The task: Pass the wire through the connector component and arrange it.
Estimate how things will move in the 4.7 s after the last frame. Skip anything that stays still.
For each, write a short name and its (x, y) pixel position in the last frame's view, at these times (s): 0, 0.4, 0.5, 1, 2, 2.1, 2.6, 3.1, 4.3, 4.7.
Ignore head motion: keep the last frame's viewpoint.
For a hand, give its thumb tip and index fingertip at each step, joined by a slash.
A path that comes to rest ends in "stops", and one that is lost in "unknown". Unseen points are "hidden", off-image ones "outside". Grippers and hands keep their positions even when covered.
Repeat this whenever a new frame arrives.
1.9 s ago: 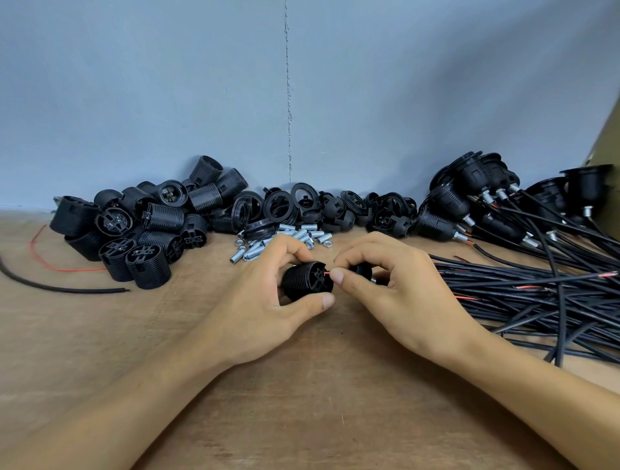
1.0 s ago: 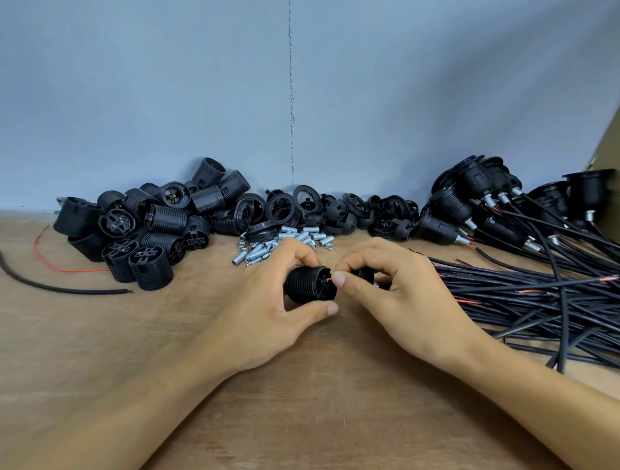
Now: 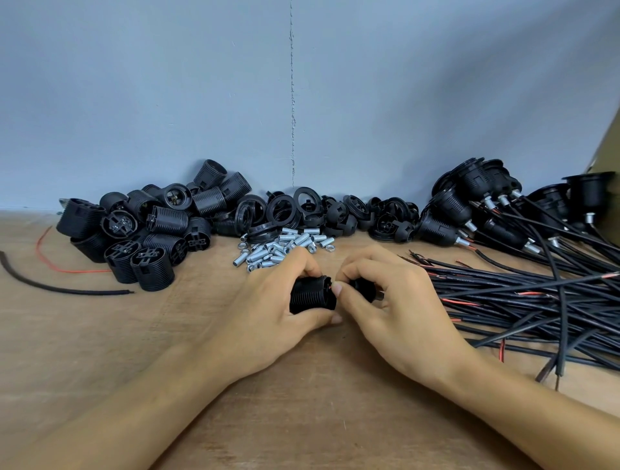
black threaded lamp socket body: (313, 294) (313, 295) (313, 295) (312, 294) (317, 296) (317, 296) (314, 291) (307, 277) (321, 276) (315, 274)
black socket cap with metal threaded tube: (364, 288) (364, 286) (364, 286) (367, 285) (370, 291) (371, 291) (368, 287) (351, 285) (352, 278) (345, 275)
black cable with red and black wires: (331, 284) (333, 286) (333, 287) (334, 289) (339, 296) (340, 296) (335, 292) (337, 281) (341, 275) (335, 274)
left hand: (345, 318)/(321, 279) (347, 318)/(323, 280) (348, 319)/(323, 281) (345, 317)/(321, 280) (348, 320)/(325, 280) (348, 321)/(325, 282) (340, 311)/(321, 280) (336, 297)/(323, 260) (344, 299)/(335, 261) (340, 293)/(328, 261)
right hand: (337, 284)/(341, 295) (337, 285)/(342, 294) (337, 286)/(344, 295) (341, 280)/(342, 293) (342, 289)/(344, 299) (342, 288)/(345, 299) (336, 282)/(333, 279) (351, 296)/(337, 286) (353, 273)/(367, 308) (346, 264)/(367, 307)

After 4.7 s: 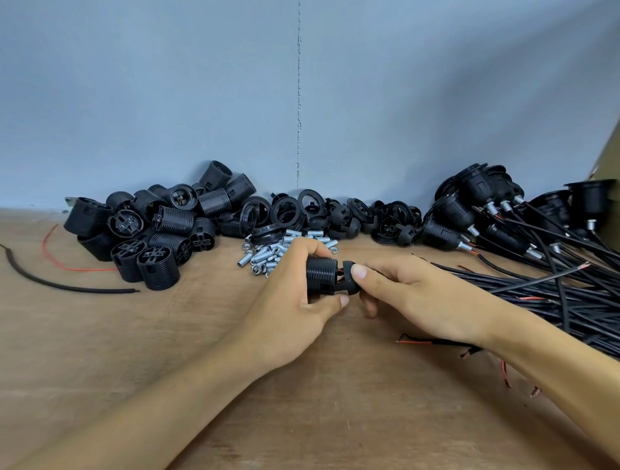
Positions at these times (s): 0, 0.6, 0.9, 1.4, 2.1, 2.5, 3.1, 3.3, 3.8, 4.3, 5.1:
black threaded lamp socket body: (321, 275) (318, 280) (324, 289) (323, 285) (321, 282) (323, 281) (317, 277) (314, 274) (314, 275) stops
black socket cap with metal threaded tube: (350, 277) (356, 276) (357, 281) (359, 282) (358, 281) (356, 280) (345, 276) (343, 274) (345, 274) (341, 281) (338, 280)
black cable with red and black wires: (340, 276) (345, 274) (345, 280) (347, 281) (348, 281) (345, 279) (335, 275) (333, 272) (380, 278) (388, 295) (388, 298)
left hand: (345, 294)/(334, 263) (360, 306)/(344, 264) (366, 317)/(357, 276) (359, 311)/(347, 273) (349, 303)/(344, 268) (351, 309)/(340, 265) (365, 301)/(336, 264) (364, 296)/(333, 264) (363, 297)/(334, 266) (349, 297)/(323, 266) (352, 293)/(320, 262)
right hand: (352, 266)/(372, 309) (355, 261)/(359, 300) (359, 276)/(335, 284) (362, 287)/(327, 268) (367, 290)/(329, 256) (362, 297)/(337, 266) (347, 286)/(327, 258) (345, 283)/(328, 261) (347, 284)/(331, 259) (343, 290)/(324, 255) (347, 292)/(327, 261)

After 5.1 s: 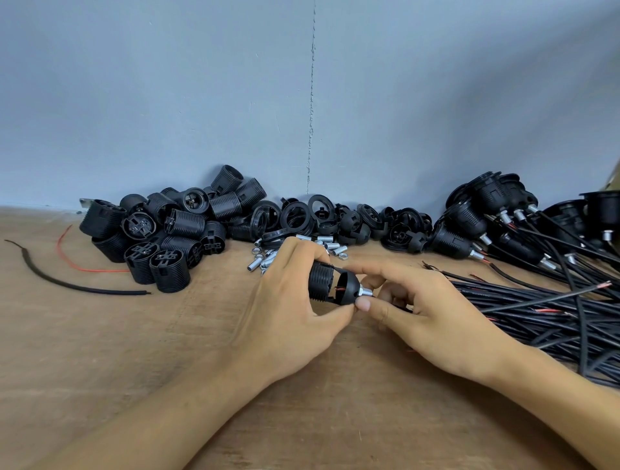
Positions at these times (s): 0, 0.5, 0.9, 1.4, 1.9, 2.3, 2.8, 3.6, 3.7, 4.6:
black threaded lamp socket body: (321, 281) (312, 279) (325, 280) (333, 285) (331, 290) (330, 291) (332, 294) stops
black socket cap with metal threaded tube: (349, 288) (369, 277) (357, 283) (357, 283) (357, 283) (357, 283) (357, 283) (357, 283) (357, 283) hidden
black cable with red and black wires: (400, 307) (414, 281) (414, 275) (383, 276) (371, 288) (385, 297) (391, 298) (384, 298) stops
left hand: (363, 301)/(332, 269) (348, 292)/(323, 274) (359, 300)/(344, 275) (357, 307)/(356, 271) (359, 308)/(352, 276) (364, 309)/(354, 283) (364, 314)/(357, 290) (365, 319)/(356, 259) (366, 320)/(356, 259) (368, 319)/(359, 264)
right hand: (358, 300)/(339, 268) (381, 279)/(360, 273) (384, 271)/(407, 280) (379, 274)/(374, 280) (360, 292)/(359, 299) (362, 297)/(360, 301) (361, 292)/(361, 299) (363, 299)/(364, 302) (363, 300)/(361, 300) (359, 296)/(365, 306)

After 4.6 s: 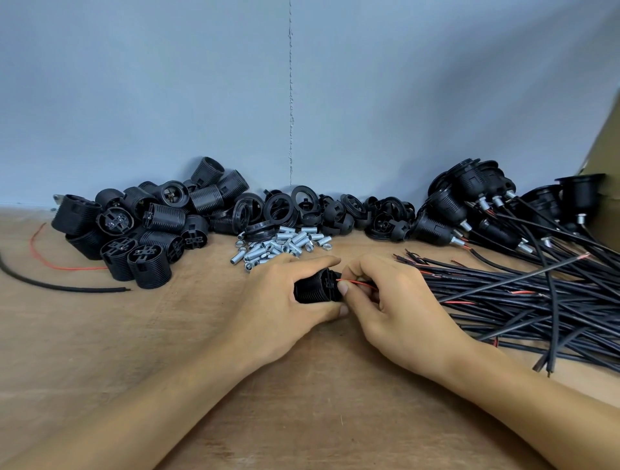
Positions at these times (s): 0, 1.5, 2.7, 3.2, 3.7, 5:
black cable with red and black wires: (362, 284) (372, 281) (366, 279) (367, 281) (373, 278) (373, 289)
left hand: (350, 307)/(341, 252) (344, 305)/(335, 277) (350, 303)/(335, 278) (351, 304)/(336, 279) (349, 299)/(332, 273) (341, 304)/(334, 278)
right hand: (341, 284)/(347, 294) (345, 275)/(349, 287) (346, 275)/(357, 289) (346, 276)/(357, 288) (341, 271)/(346, 283) (345, 286)/(339, 284)

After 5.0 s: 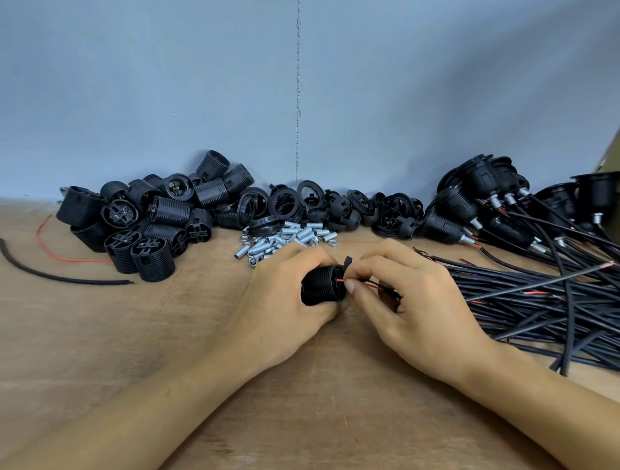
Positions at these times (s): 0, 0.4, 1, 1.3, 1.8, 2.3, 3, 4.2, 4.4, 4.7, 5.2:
black threaded lamp socket body: (323, 285) (324, 287) (329, 293) (328, 289) (330, 290) (316, 276) (316, 281) (316, 294) (233, 260) hidden hidden
black socket cap with metal threaded tube: (347, 263) (347, 263) (347, 263) (347, 263) (347, 263) (347, 263) (355, 274) (394, 212) (444, 195) (461, 199) (404, 207)
black cable with red and black wires: (380, 287) (386, 290) (382, 291) (384, 287) (385, 288) (374, 277) (375, 305) (380, 308) (371, 284) (372, 258) (365, 218)
left hand: (346, 302)/(340, 275) (353, 307)/(349, 276) (358, 312)/(352, 285) (356, 307)/(348, 283) (357, 309)/(349, 286) (346, 296)/(317, 263) (342, 301)/(334, 263) (343, 289)/(330, 292) (313, 266)/(317, 270) (289, 248)/(296, 245) (315, 239)/(318, 241)
right hand: (351, 284)/(345, 281) (350, 280)/(355, 283) (350, 278)/(359, 289) (347, 274)/(356, 288) (351, 277)/(356, 289) (372, 252)/(352, 239) (357, 286)/(337, 253) (404, 202)/(390, 218) (453, 187)/(440, 193) (465, 187)/(451, 206) (414, 195)/(404, 214)

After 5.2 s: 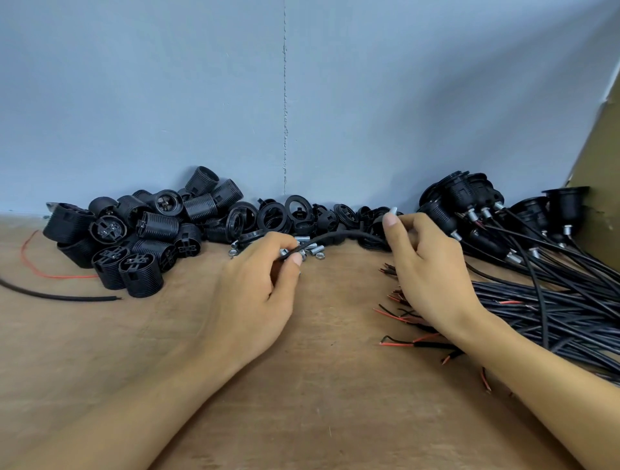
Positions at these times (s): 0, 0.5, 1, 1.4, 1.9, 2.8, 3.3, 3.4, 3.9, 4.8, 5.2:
black threaded lamp socket body: hidden hidden (282, 291) (285, 293) (285, 292) (283, 288) (282, 285) (283, 286) (287, 287) (297, 291) (320, 281)
black socket cap with metal threaded tube: (384, 224) (353, 224) (421, 217) (426, 207) (423, 208) (413, 212) (429, 213) (428, 213) (399, 218) (410, 232) (375, 242)
black cable with red and black wires: (349, 234) (342, 244) (348, 208) (349, 209) (351, 212) (350, 212) (369, 230) (369, 232) (363, 239) (379, 247) (429, 242)
left hand: (301, 254)/(304, 256) (305, 235)/(322, 271) (271, 226)/(288, 258) (278, 231)/(288, 265) (281, 233)/(288, 268) (291, 237)/(299, 270) (316, 256)/(322, 276) (319, 258)/(325, 277) (326, 259)/(331, 271) (298, 305)/(316, 268) (335, 292)/(326, 249)
right hand: (394, 211)/(386, 229) (359, 215)/(351, 229) (431, 208)/(415, 215) (440, 203)/(417, 214) (438, 203)/(421, 221) (427, 205)/(405, 213) (442, 208)/(423, 219) (440, 209)/(419, 217) (405, 211)/(384, 220) (406, 224)/(401, 221) (372, 232)/(368, 247)

